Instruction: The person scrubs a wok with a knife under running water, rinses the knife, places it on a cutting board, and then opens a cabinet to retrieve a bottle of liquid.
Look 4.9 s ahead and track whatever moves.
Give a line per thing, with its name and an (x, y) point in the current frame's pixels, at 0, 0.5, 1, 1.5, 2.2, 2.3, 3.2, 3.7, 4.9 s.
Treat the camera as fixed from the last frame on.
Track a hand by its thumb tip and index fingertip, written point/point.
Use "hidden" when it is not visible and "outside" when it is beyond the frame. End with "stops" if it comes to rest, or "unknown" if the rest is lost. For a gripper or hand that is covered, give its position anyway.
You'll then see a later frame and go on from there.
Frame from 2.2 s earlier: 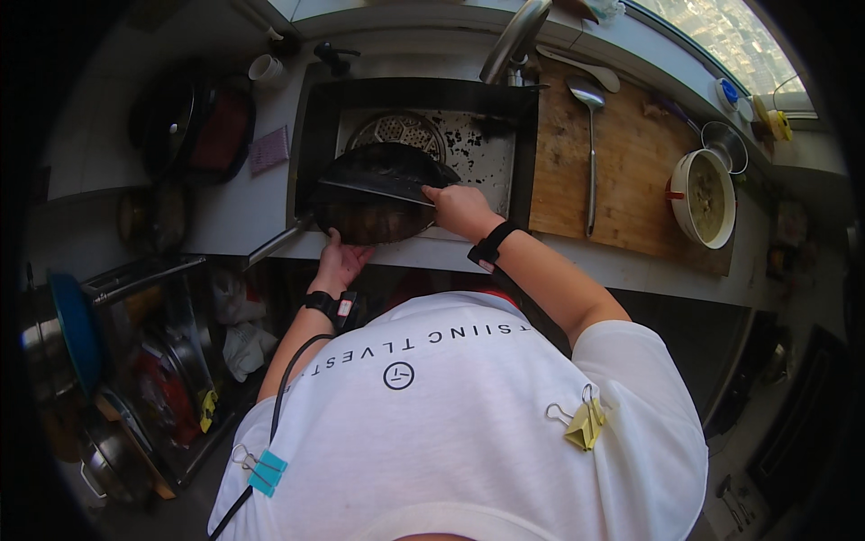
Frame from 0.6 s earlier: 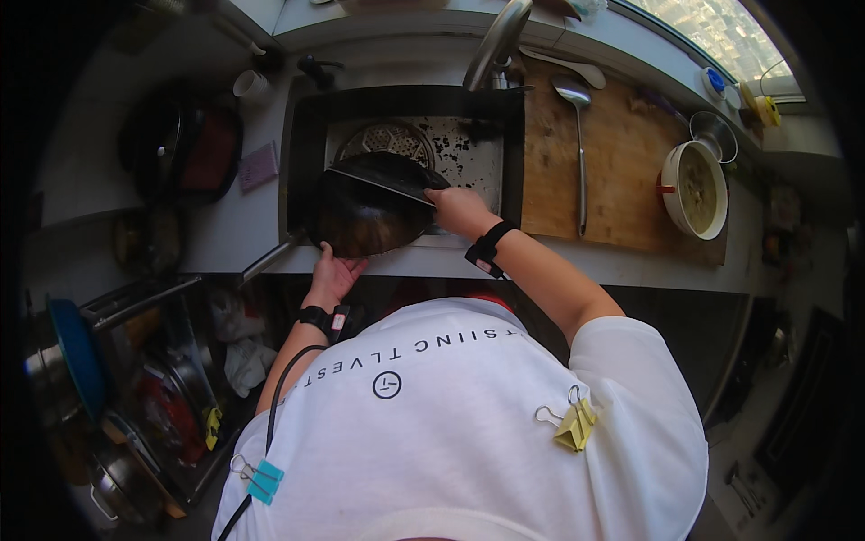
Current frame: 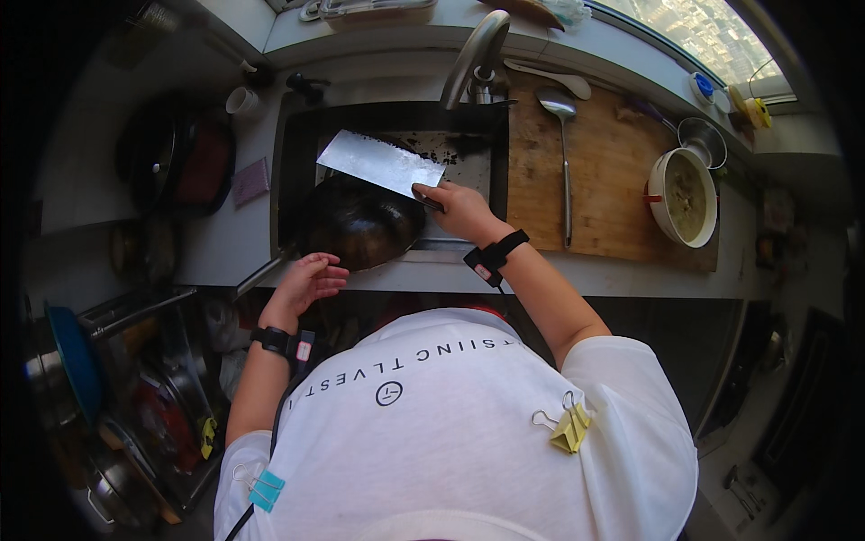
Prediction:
cleaver with wooden handle: (392, 169) (409, 169) (421, 167) (424, 184) (440, 193) (447, 189) (430, 172) (434, 157) (439, 192)
left hand: (328, 256)/(337, 261) (410, 173)/(417, 173) (421, 168)/(427, 171) (421, 189)/(428, 191) (424, 174)/(431, 188) (417, 157)/(426, 162) (382, 161)/(384, 151) (392, 178)/(393, 176) (431, 167)/(433, 176)
right hand: (436, 211)/(418, 188) (471, 132)/(470, 118) (497, 130)/(492, 107) (483, 141)/(483, 117) (455, 222)/(450, 201) (458, 208)/(450, 197) (460, 165)/(445, 177) (468, 158)/(450, 165) (432, 200)/(429, 194)

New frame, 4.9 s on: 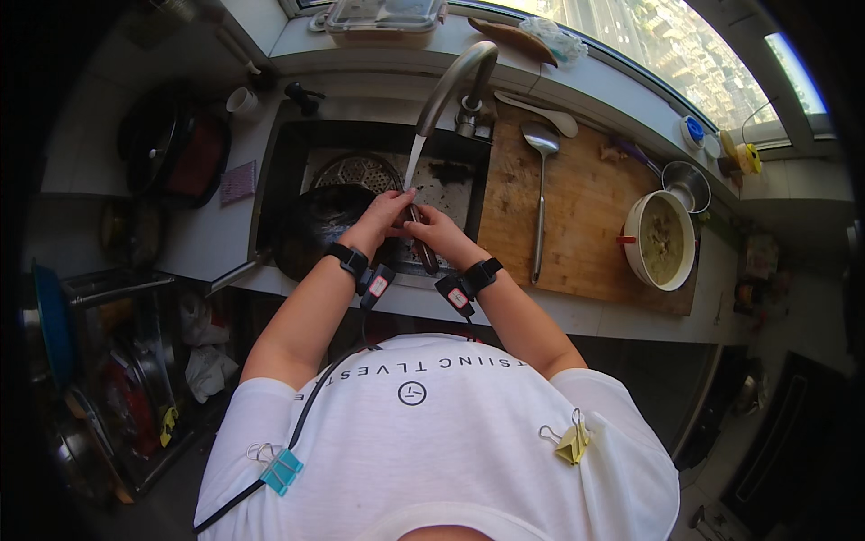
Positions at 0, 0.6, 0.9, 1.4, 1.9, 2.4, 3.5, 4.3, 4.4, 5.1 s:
cleaver with wooden handle: (414, 216) (387, 206) (390, 211) (409, 217) (402, 217) (396, 219) (349, 234) (459, 237) (468, 233) (458, 226)
steel spatula: (542, 189) (542, 189) (542, 189) (542, 189) (542, 189) (542, 189) (581, 231) (602, 209) stops
left hand: (410, 191)/(411, 200) (389, 213)/(395, 210) (390, 216)/(396, 213) (403, 218)/(409, 216) (397, 220)/(400, 218) (387, 217)/(386, 217) (336, 223)/(345, 228) (431, 230)/(440, 221) (440, 232)/(447, 220) (448, 230)/(443, 219)
right hand: (405, 223)/(403, 217) (400, 169)/(390, 175) (397, 179)/(391, 181) (488, 140)/(470, 146) (463, 151)/(456, 154) (485, 157)/(483, 153) (558, 265)/(576, 250) (446, 297)/(448, 255) (461, 301)/(460, 256) (475, 269)/(459, 243)

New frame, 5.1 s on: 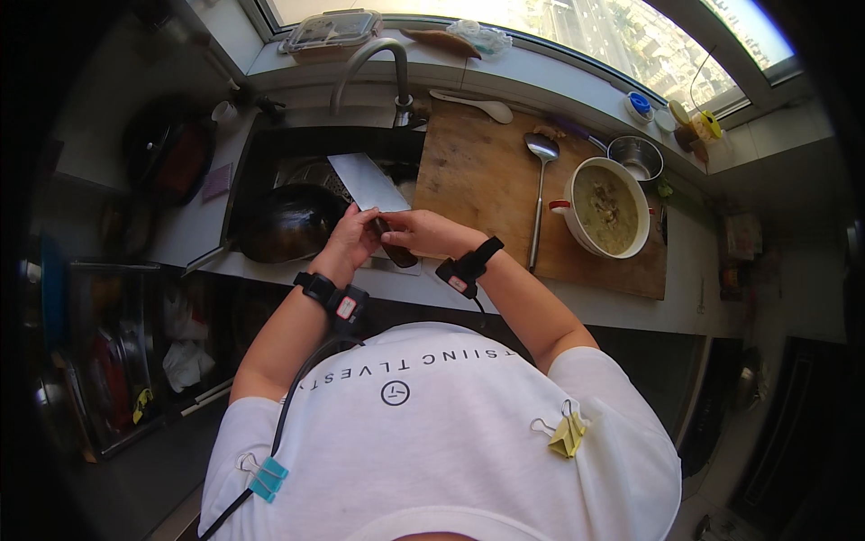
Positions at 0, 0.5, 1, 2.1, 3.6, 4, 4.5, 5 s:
cleaver with wooden handle: (372, 193) (327, 157) (312, 173) (483, 181) (484, 163) stops
black wok with steel handle: (286, 223) (286, 223) (286, 223) (286, 223) (311, 226) (309, 230) (304, 238) (300, 236)
dark scrubbing rag: (403, 172) (403, 172) (403, 172) (403, 172) (403, 172) (403, 172) (404, 177) (372, 173)
left hand: (376, 207)/(374, 199) (327, 168)/(332, 165) (315, 183)/(317, 178) (271, 222)/(276, 213) (221, 266)/(218, 257) stops
right hand: (395, 238)/(385, 218) (420, 146)/(419, 139) (429, 123)/(430, 123) (496, 244)/(500, 209) (390, 230)/(389, 214) (386, 229)/(387, 215) (403, 185)/(410, 181) (374, 163)/(376, 160)

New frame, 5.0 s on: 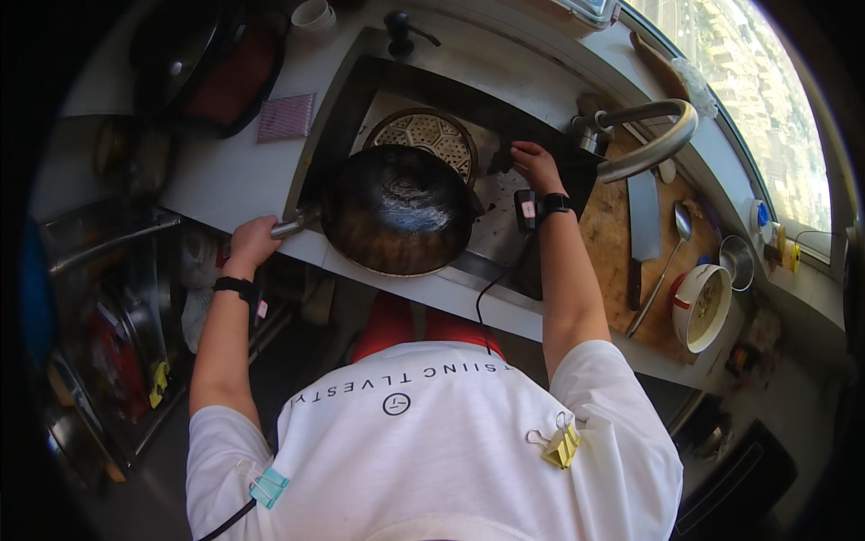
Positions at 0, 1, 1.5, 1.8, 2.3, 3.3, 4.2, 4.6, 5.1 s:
dark scrubbing rag: (504, 160) (520, 183) (518, 194) (529, 202) (536, 207) (579, 234) (579, 235) (584, 258) (584, 258)
left hand: (279, 237)/(273, 228) (286, 222)/(278, 200) (280, 221)/(274, 202) (262, 230)/(257, 215) (244, 230)/(244, 216) (273, 285)/(270, 270) (325, 416)/(317, 407) (350, 463)/(342, 457) (360, 472)/(353, 466)
right hand: (512, 150)/(512, 144) (532, 170)/(533, 164) (535, 181)/(536, 173) (540, 187)/(540, 180) (539, 199)/(544, 192) (585, 232)/(593, 218) (592, 225)/(597, 210) (495, 291)/(492, 277) (440, 283)/(435, 274)

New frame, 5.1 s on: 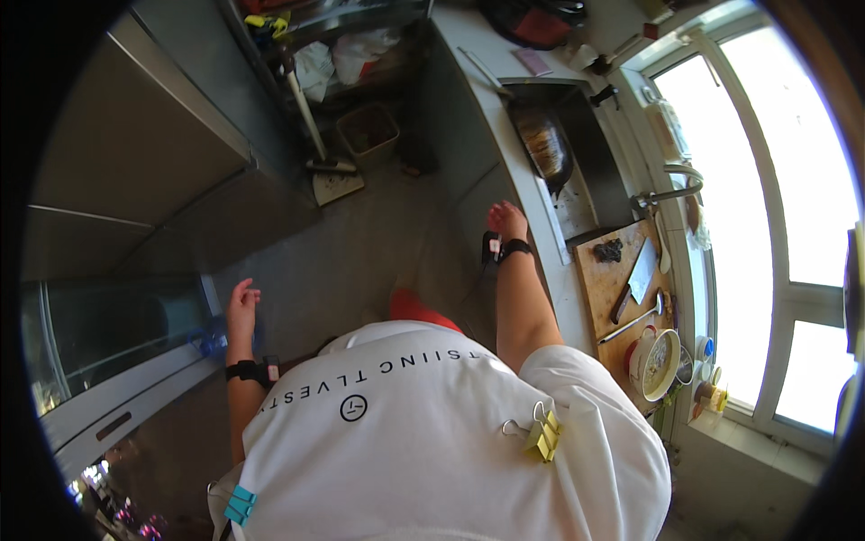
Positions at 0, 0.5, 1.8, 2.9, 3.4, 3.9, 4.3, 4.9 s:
frosted cabinet door: (480, 223) (483, 216) (469, 283) (484, 296) stops
frosted cabinet door: (457, 142) (457, 142) (457, 142) (469, 154) (431, 122) (413, 111) (396, 108) (396, 108)
left hand: (249, 291)/(250, 279) (250, 295)/(250, 286) (230, 218)/(236, 209) (263, 214)/(268, 209) (292, 208)/(297, 203) (315, 191)/(321, 187) (343, 159)/(352, 159) (372, 165)/(381, 166)
right hand: (506, 203)/(503, 199) (510, 195)/(505, 192) (454, 301)/(448, 305) (493, 177)/(504, 178) (421, 173)/(428, 173) (368, 151)/(375, 142) (424, 129)/(399, 116) (433, 194)/(441, 187)

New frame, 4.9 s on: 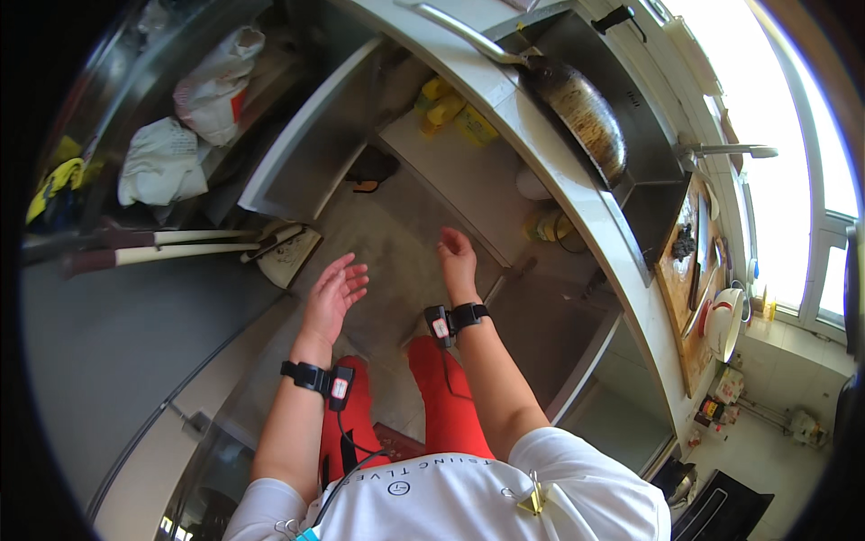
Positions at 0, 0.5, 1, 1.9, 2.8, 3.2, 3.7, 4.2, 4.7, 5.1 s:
left hand: (341, 270)/(352, 256) (366, 275)/(372, 269) (364, 246)/(370, 242) (352, 225)/(359, 221) (355, 221)/(360, 216) stops
right hand: (438, 245)/(443, 229) (410, 271)/(408, 264) (395, 240)/(390, 234) (391, 229)/(386, 223) stops

